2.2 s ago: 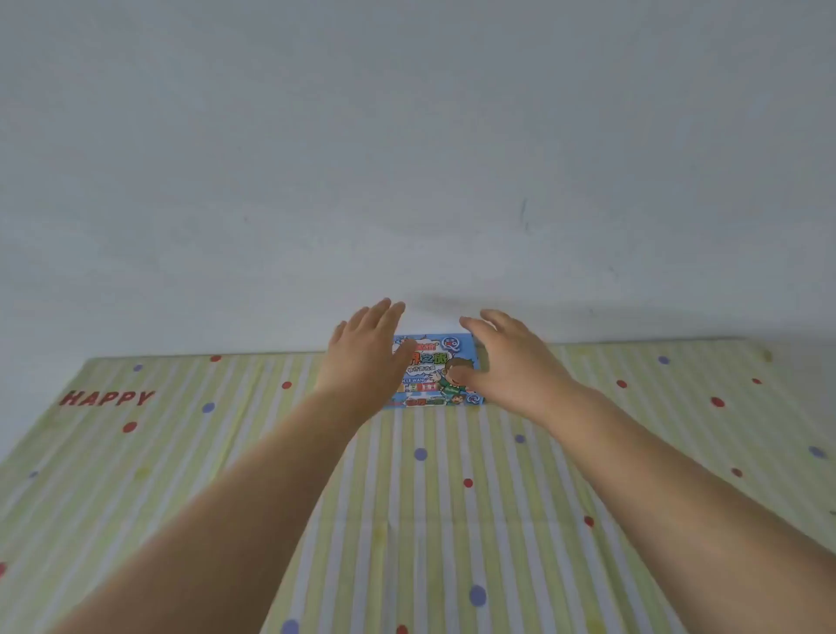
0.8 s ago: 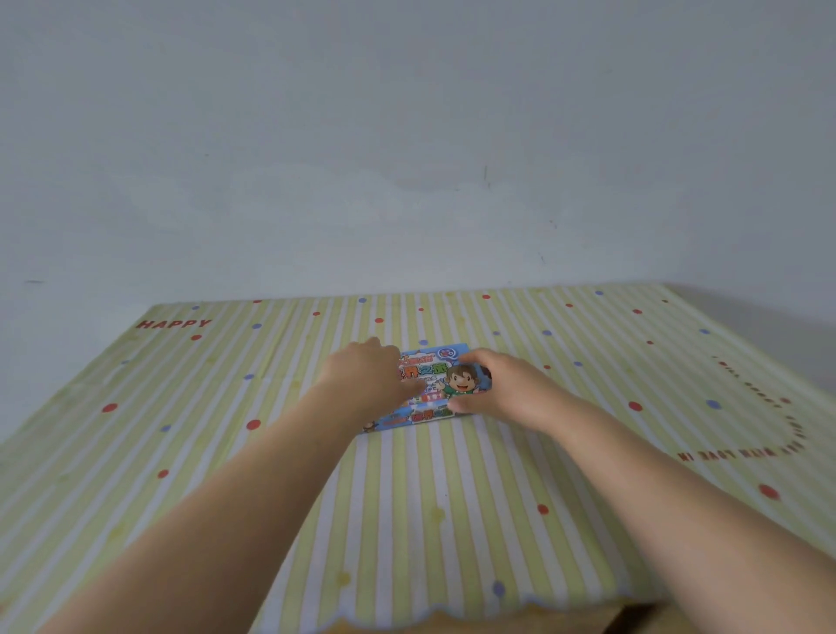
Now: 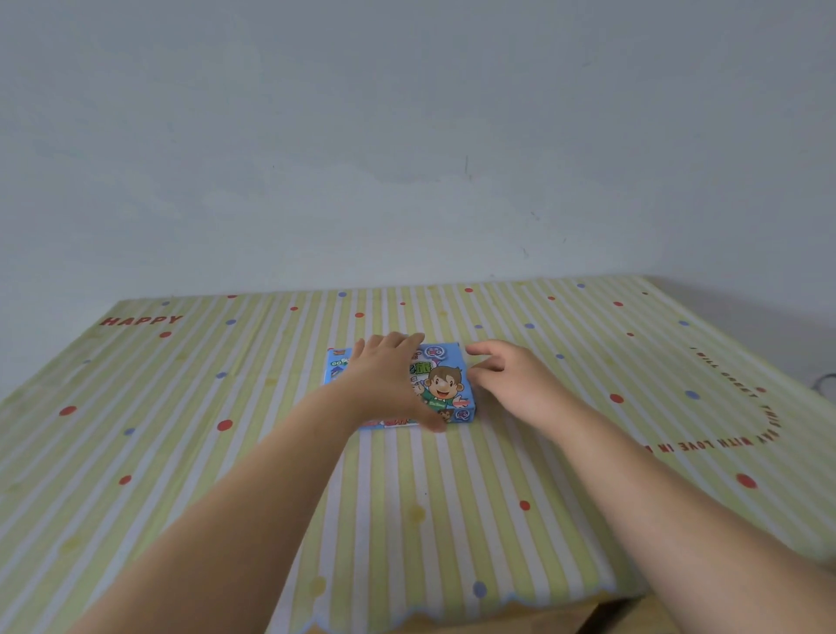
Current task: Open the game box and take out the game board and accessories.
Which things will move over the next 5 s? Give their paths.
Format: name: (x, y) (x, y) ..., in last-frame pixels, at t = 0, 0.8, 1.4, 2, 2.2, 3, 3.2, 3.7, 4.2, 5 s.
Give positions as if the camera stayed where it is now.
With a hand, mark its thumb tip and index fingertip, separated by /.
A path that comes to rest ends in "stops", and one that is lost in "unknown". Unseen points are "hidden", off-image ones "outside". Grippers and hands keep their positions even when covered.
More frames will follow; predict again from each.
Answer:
blue cartoon game box: (400, 383) (396, 364) (402, 355) (404, 359) (371, 359) (381, 390) (377, 388) (375, 380) (373, 379) (374, 298)
folding paper game board: hidden hidden hidden (483, 352) (475, 350) (477, 387) (484, 385) (533, 385) (538, 396) (538, 396)
clear packet of blue and red cards: hidden hidden hidden hidden (525, 371) (522, 422) (533, 423) (590, 429) hidden hidden
left hand: (445, 425)/(422, 330) (435, 414)/(423, 317) (448, 411)/(436, 302) (447, 417)/(442, 308) (415, 411)/(409, 309) (424, 430)/(435, 353) (417, 428)/(431, 352) (420, 407)/(426, 344) (419, 412)/(419, 353) (355, 357)/(394, 325)
right hand: (469, 369)/(465, 345) (485, 363)/(464, 324) (472, 347)/(464, 352) (485, 353)/(487, 360) (521, 354)/(514, 359) (466, 440)/(458, 352) (482, 437)/(474, 350) (532, 437)/(531, 360) (460, 353)/(467, 328) (433, 311)/(442, 310)

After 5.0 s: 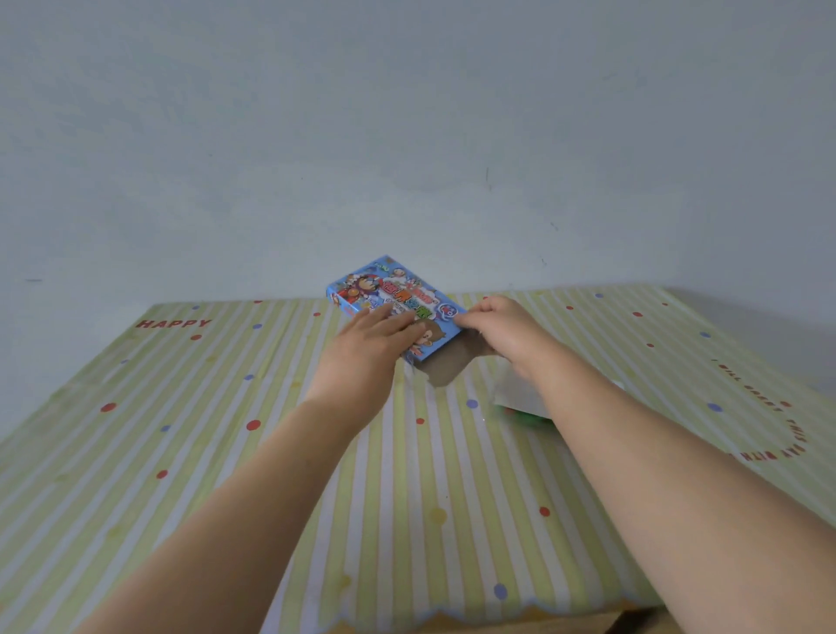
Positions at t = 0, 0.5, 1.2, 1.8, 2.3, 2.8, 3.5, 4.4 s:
blue cartoon game box: (397, 306) (518, 283) (657, 299) (649, 301) (651, 309) stops
folding paper game board: (533, 393) (533, 393) (533, 393) (533, 393) (533, 393) (550, 393) (595, 376) (691, 383)
clear packet of blue and red cards: hidden (598, 438) (598, 438) (598, 438) (598, 438) (604, 433) (642, 424) (725, 430)
small bag of green and red pieces: (526, 418) (526, 418) (526, 418) (526, 418) (526, 418) (544, 406) (567, 390) (673, 387)
left hand: (378, 363)/(416, 332) (502, 312)/(473, 288) (659, 315)/(649, 315) (640, 316)/(635, 298) (563, 321)/(576, 312) (549, 420)/(504, 358) (573, 401)/(551, 340) (648, 374)/(649, 341)
right hand: (453, 320)/(462, 319) (567, 302)/(565, 289) (695, 312)/(690, 323) (691, 310)/(696, 295) (609, 319)/(604, 307) (597, 377)/(612, 391) (652, 367)/(652, 385) (759, 392)/(769, 411)

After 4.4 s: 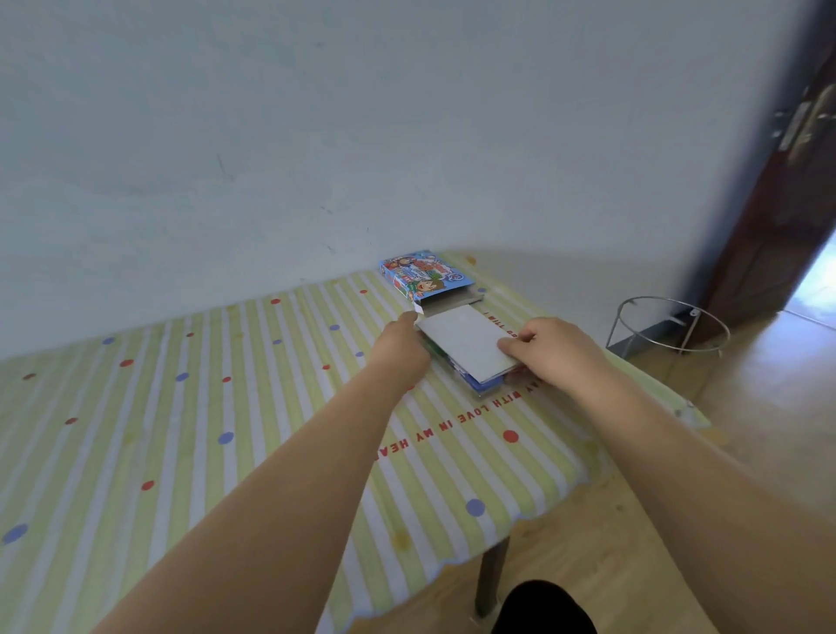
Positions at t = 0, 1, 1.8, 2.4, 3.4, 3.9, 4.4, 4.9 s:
folding paper game board: (469, 340) (374, 256) (197, 346) (166, 306) (221, 375) (197, 383) (195, 387) (201, 407)
clear packet of blue and red cards: (483, 382) (461, 372) stops
left hand: (414, 347)/(416, 312) (290, 284)/(273, 275) (119, 334)/(131, 336) (158, 318)/(164, 317) (104, 334)/(74, 325) (144, 315)/(159, 331) (40, 396)/(69, 345) (94, 421)/(113, 396)
right hand: (504, 338)/(517, 351) (426, 246)/(414, 232) (274, 282)/(283, 255) (165, 388)/(149, 324) (233, 348)/(242, 353) (157, 380)/(194, 374) (263, 329)/(266, 321) (258, 403)/(242, 377)

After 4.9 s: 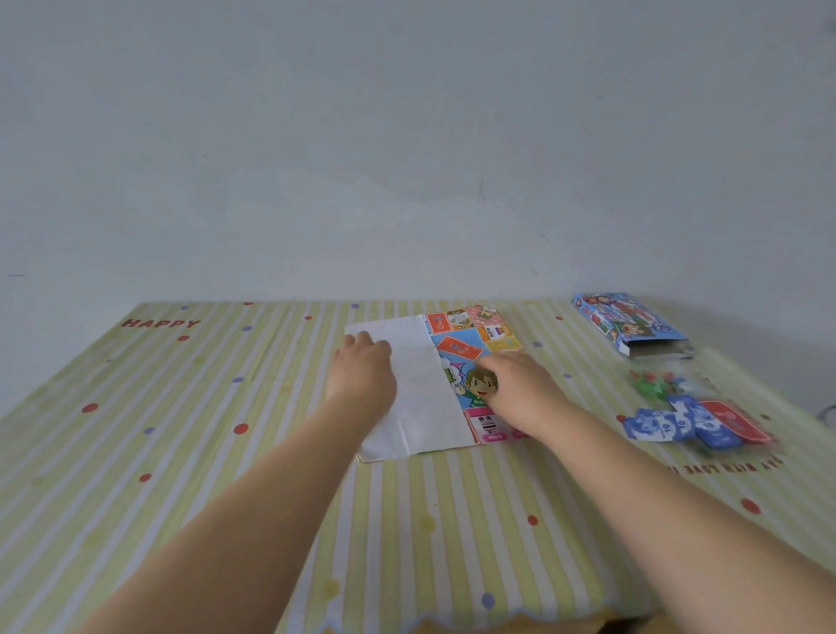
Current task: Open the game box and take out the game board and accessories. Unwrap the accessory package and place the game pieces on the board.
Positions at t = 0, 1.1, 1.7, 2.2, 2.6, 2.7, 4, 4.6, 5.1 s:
folding paper game board: (434, 379) (442, 368) (422, 357) (420, 360) (414, 352) (412, 351) (401, 351) stops
left hand: (376, 366)/(382, 351) (394, 325)/(396, 327) (276, 362)/(282, 353) (375, 369)/(366, 347) (387, 383)/(362, 364) (385, 381)/(362, 362) (615, 409)/(612, 395) (655, 421)/(641, 409) (698, 397)/(683, 385)
right hand: (490, 391)/(475, 365) (491, 396)/(445, 362) (426, 401)/(440, 384) (430, 396)/(433, 374) (464, 385)/(477, 364) (464, 383)/(478, 366) (696, 392)/(678, 392) (686, 423)/(695, 417) (712, 410)/(724, 430)

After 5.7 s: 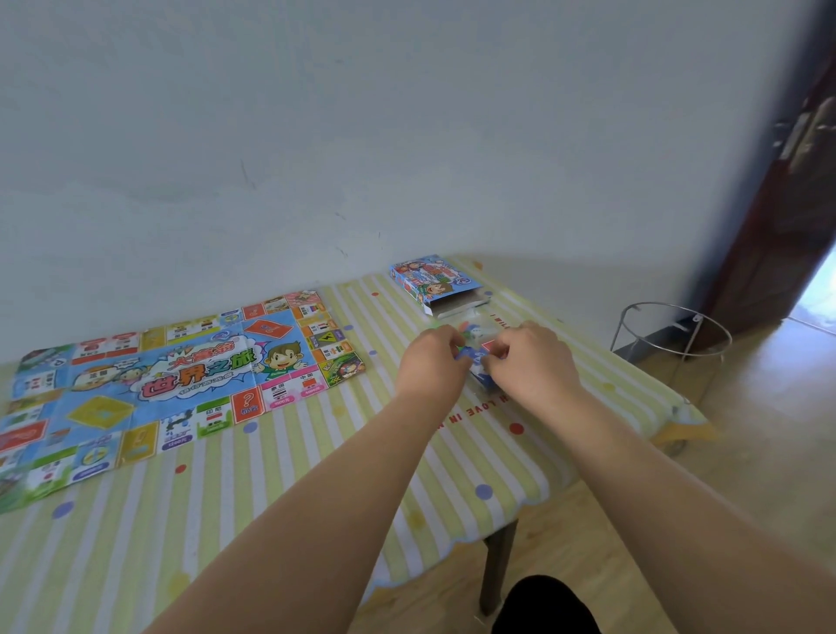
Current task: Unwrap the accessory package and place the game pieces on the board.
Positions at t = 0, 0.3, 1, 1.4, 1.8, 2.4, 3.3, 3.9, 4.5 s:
small clear bag of pawns and dice: (475, 331) (475, 331) (472, 325) (456, 297) (310, 325) (156, 381) (161, 375) (177, 384) (187, 360)
left hand: (463, 353)/(461, 339) (457, 336)/(458, 331) (410, 338)/(431, 331) (396, 331)/(411, 317) (293, 323)/(300, 330) (129, 365)/(144, 365) (150, 362)/(152, 368) (157, 371)/(174, 386) (166, 381)/(159, 351)
right hand: (490, 353)/(489, 355) (502, 328)/(496, 330) (460, 326)/(484, 319) (463, 299)/(471, 303) (312, 336)/(320, 327) (154, 360)/(161, 367) (148, 372)/(158, 382) (161, 379)/(169, 389) (206, 356)/(203, 344)

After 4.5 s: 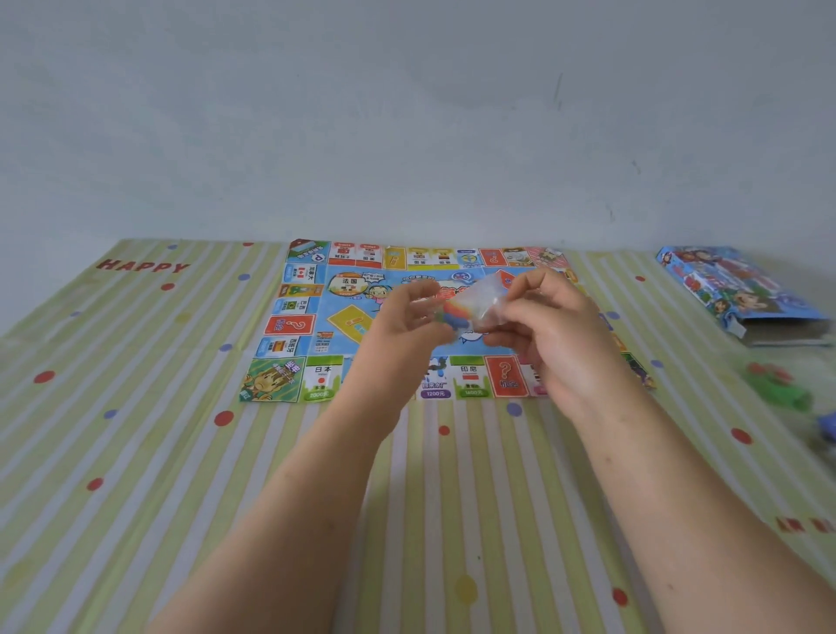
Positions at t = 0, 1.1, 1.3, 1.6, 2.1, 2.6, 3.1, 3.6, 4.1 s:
small clear bag of pawns and dice: (470, 307) (545, 322) (545, 329) (543, 326) (555, 318) (585, 324) (585, 327) (579, 327) (576, 328)
yellow game pawn: (458, 310) (544, 312) (559, 312) (555, 313) (600, 302) (639, 358) stops
left hand: (452, 327)/(449, 288) (548, 311)/(549, 316) (547, 317)/(549, 314) (535, 317)/(541, 312) (542, 313)/(537, 310) (571, 319)/(575, 311) (576, 324)/(575, 317) (571, 321)/(569, 316) (569, 316)/(570, 318)
right hand: (498, 312)/(509, 300) (554, 317)/(549, 309) (556, 321)/(556, 317) (549, 311)/(547, 311) (597, 306)/(593, 302) (618, 352)/(624, 351) (634, 309)/(627, 308) (595, 324)/(589, 316) (584, 329)/(583, 326)

